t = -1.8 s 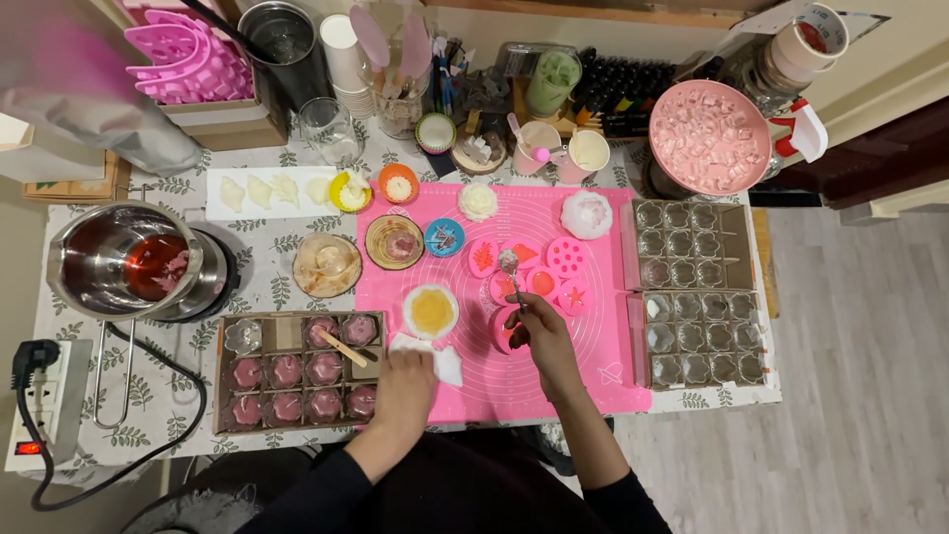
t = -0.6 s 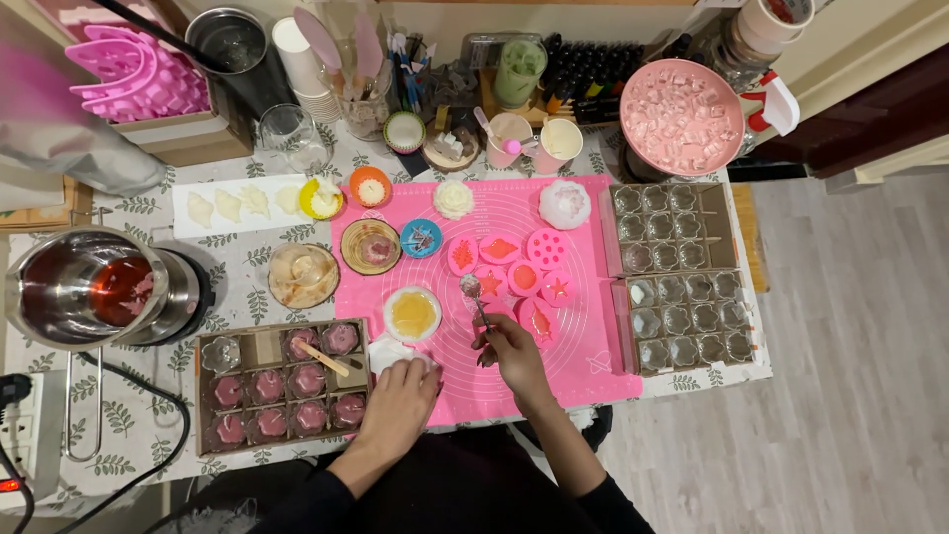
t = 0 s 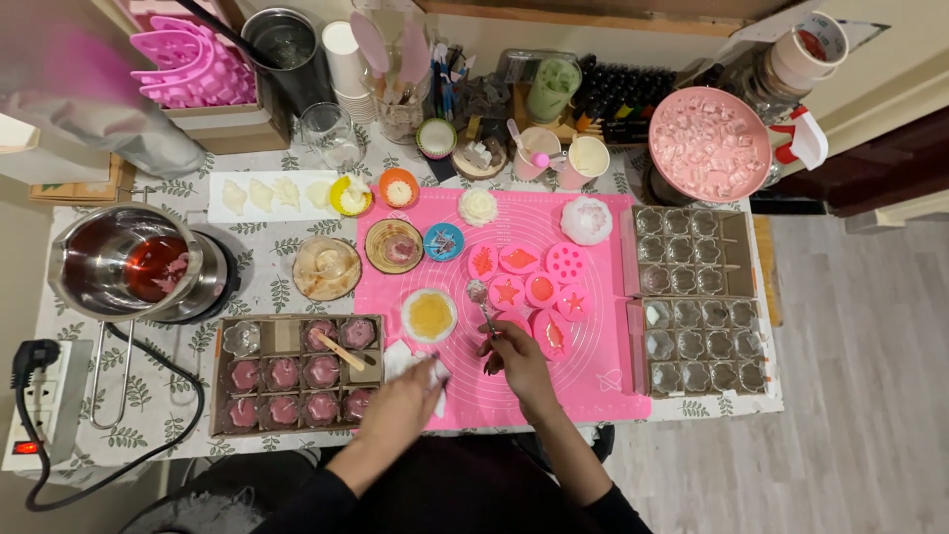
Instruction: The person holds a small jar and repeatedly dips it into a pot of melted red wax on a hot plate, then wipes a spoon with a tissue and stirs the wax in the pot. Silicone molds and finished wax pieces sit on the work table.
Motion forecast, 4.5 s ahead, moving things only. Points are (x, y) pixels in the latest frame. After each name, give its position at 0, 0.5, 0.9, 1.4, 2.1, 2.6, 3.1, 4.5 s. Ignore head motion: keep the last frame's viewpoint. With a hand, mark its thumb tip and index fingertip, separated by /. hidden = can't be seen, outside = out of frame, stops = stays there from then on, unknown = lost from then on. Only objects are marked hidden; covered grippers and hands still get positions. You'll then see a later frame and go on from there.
metal spoon: (483, 307) (494, 307) (493, 303) (348, 259) (102, 269) (136, 270) (132, 276) (132, 267)
small glass jar with pink wax: (400, 249) (401, 254) (373, 247) (23, 300) (0, 283) (4, 270) outside (5, 267)
left hand: (439, 386)/(429, 355) (413, 274)/(386, 238) (372, 257)/(372, 226) (74, 314)/(88, 255) (49, 306)/(51, 250) (59, 293)/(51, 231) (50, 294)/(39, 229) (68, 295)/(53, 232)
right hand: (497, 339)/(482, 331) (507, 336)/(492, 327) (506, 334)/(493, 324) (371, 288)/(362, 277) (124, 279)/(120, 261) (166, 274)/(156, 269) (152, 277)/(140, 283) (152, 275)/(151, 277)

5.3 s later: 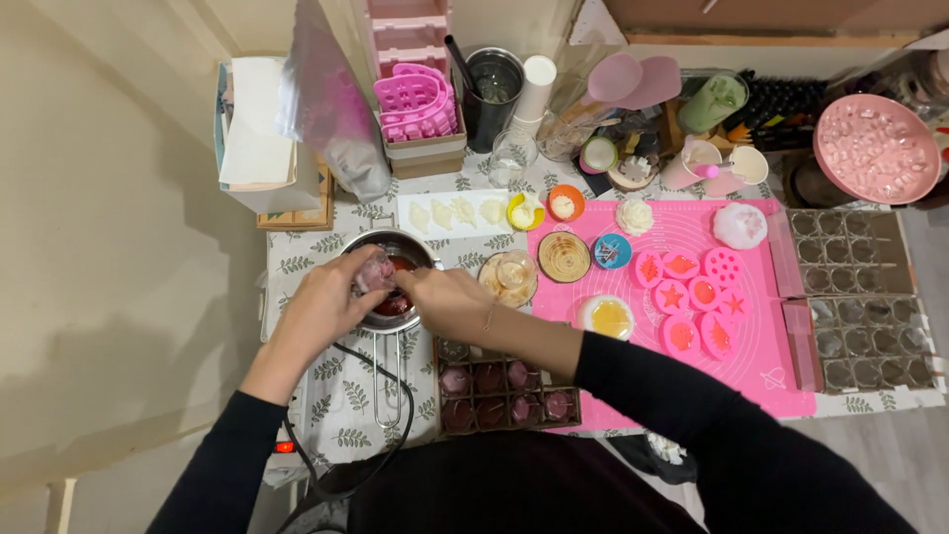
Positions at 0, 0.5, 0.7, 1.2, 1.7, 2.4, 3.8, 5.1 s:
metal spoon: (396, 276) (400, 278) (402, 279) (406, 281) (419, 280) hidden (415, 264) (405, 277)
right hand: (429, 305)/(406, 282) (415, 305)/(399, 282) (413, 305)/(404, 287) (418, 284)/(410, 277) (434, 288)/(429, 284) (422, 292)/(399, 264) (430, 262)/(433, 260) (423, 277)/(414, 281)

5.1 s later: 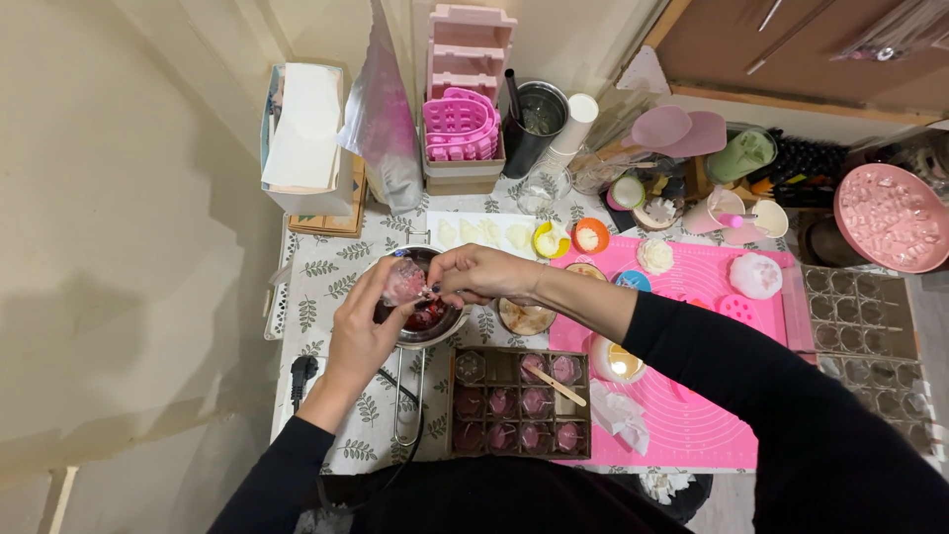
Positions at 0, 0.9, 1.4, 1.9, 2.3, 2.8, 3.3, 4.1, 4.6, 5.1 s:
metal spoon: (427, 289) (429, 273) (449, 264) (450, 281) (447, 290) (467, 273) (482, 281) (460, 293) (417, 304) (397, 327)
small glass jar with pink wax: (403, 282) (381, 294) (366, 298) (368, 289) (357, 303) (440, 358) (515, 331) hidden hidden (508, 313)
left hand: (413, 306)/(392, 255) (395, 317)/(366, 265) (383, 320)/(354, 270) (385, 305)/(356, 267) (381, 322)/(342, 282) (464, 384)/(437, 339) (533, 342)/(513, 311) (503, 345)/(494, 323) (426, 319)/(440, 305) (401, 345)/(415, 333)
right hand: (444, 291)/(435, 294) (448, 279)/(444, 279) (473, 275)/(469, 267) (467, 289)/(462, 281) (468, 306)/(462, 289) (499, 278)/(495, 272) (517, 289)/(512, 287) (494, 301)/(482, 302) (506, 324)/(511, 316) (567, 386)/(567, 375)

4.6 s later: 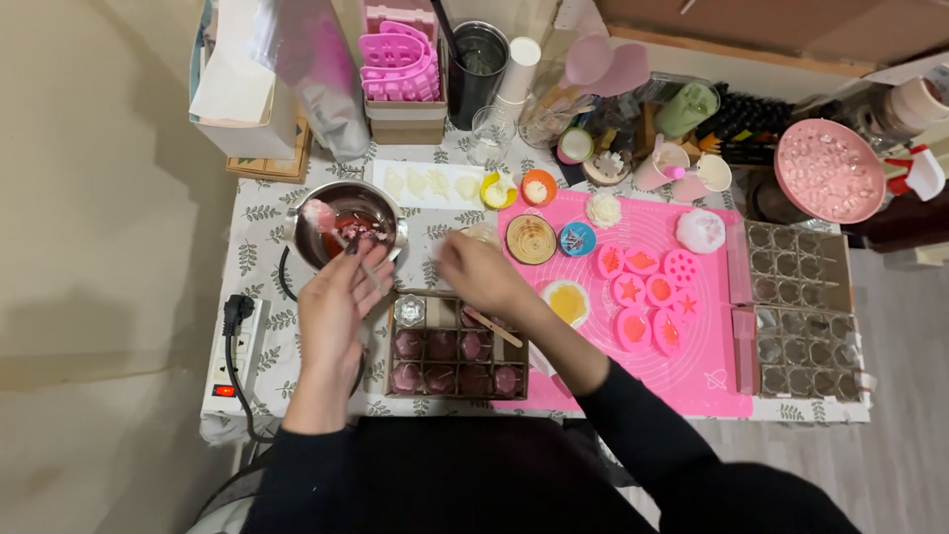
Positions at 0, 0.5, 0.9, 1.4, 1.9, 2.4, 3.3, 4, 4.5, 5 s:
metal spoon: (340, 237) (320, 262) (329, 263) (324, 263) (326, 259) (325, 268) (334, 271) (336, 260) (322, 254) (338, 258)
wooden craft stick: (494, 326) (489, 318) (381, 258) (343, 266) (354, 255) (351, 258) (365, 246) (355, 243) (364, 252) (363, 259)
left hand: (348, 252)/(366, 241) (323, 279)/(341, 270) (328, 291)/(351, 279) (323, 290)/(346, 283) (325, 290)/(346, 284) (325, 296)/(346, 292) (328, 295)/(351, 291) (324, 290)/(340, 277) (313, 274)/(329, 285) (326, 284)/(347, 278)
right hand: (439, 265)/(446, 258) (508, 333)/(509, 323) (417, 279)/(410, 263) (380, 279)/(364, 259) (389, 276)/(367, 253) (385, 288)/(367, 257) (389, 285)/(382, 260) (370, 260)/(362, 265) (382, 275)/(375, 274) (389, 279)/(381, 260)

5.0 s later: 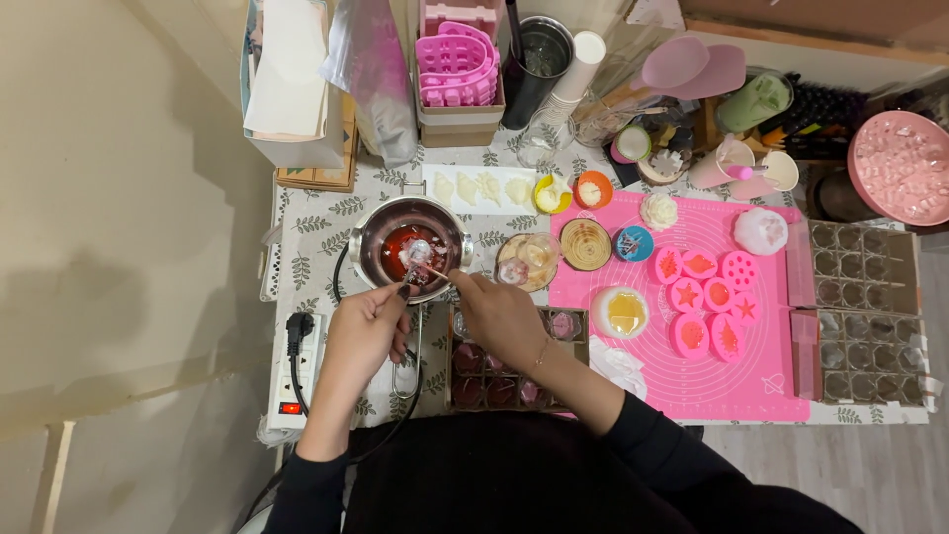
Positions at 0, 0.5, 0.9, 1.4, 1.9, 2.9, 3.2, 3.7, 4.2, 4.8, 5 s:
wooden craft stick: (436, 273) (437, 267) (441, 259) (434, 274) (435, 265) (447, 263) (433, 278) (440, 240) (446, 258) (462, 259) (449, 265)
left hand: (402, 299)/(419, 291) (400, 299)/(420, 298) (403, 300)/(421, 294) (398, 302)/(416, 298) (399, 300)/(420, 296) (402, 301)/(419, 290) (404, 298)/(418, 283) (399, 299)/(414, 283) (402, 291)/(417, 285) (388, 304)/(387, 297) (385, 298)/(389, 298)
right hand: (463, 293)/(455, 273) (460, 302)/(451, 269) (464, 294)/(458, 265) (461, 302)/(450, 277) (460, 292)/(452, 266) (467, 298)/(460, 272) (464, 308)/(454, 280) (469, 276)/(461, 251) (464, 295)/(459, 268) (485, 288)/(482, 269) (475, 299)/(472, 275)

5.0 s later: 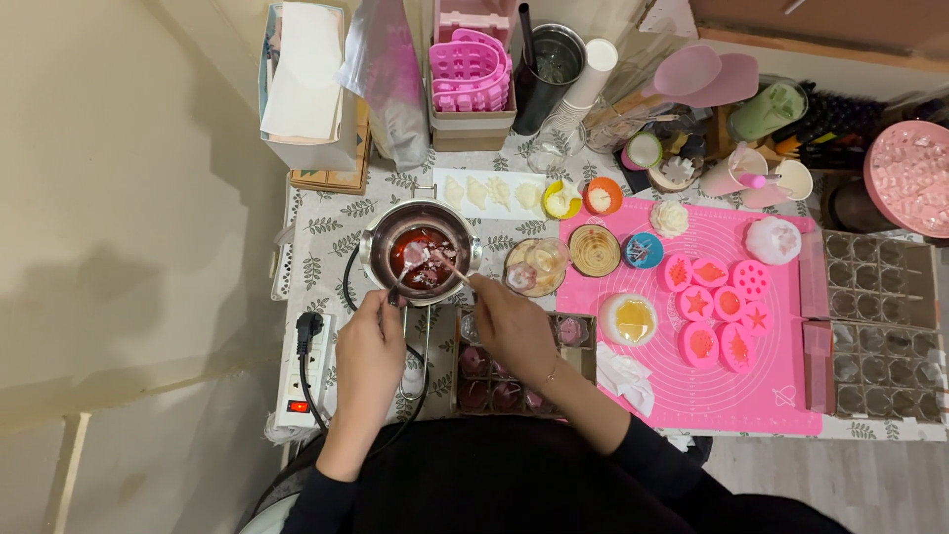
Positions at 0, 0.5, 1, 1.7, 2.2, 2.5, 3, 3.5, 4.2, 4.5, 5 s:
wooden craft stick: (454, 268) (447, 270) (447, 272) (438, 264) (421, 280) (445, 265) (444, 266) (426, 278) (435, 274) (442, 257) (419, 274)
left hand: (390, 300)/(394, 301) (403, 307)/(424, 313) (394, 306)/(414, 313) (396, 312)/(414, 318) (394, 310)/(409, 318) (393, 310)/(409, 315) stops
right hand: (479, 302)/(477, 279) (467, 305)/(461, 277) (473, 299)/(468, 272) (460, 297)/(454, 271) (461, 321)/(442, 283) (467, 296)/(460, 270) (465, 300)/(458, 274) (461, 319)/(450, 287) (467, 308)/(459, 280) (465, 297)/(460, 268) (460, 307)/(447, 277)

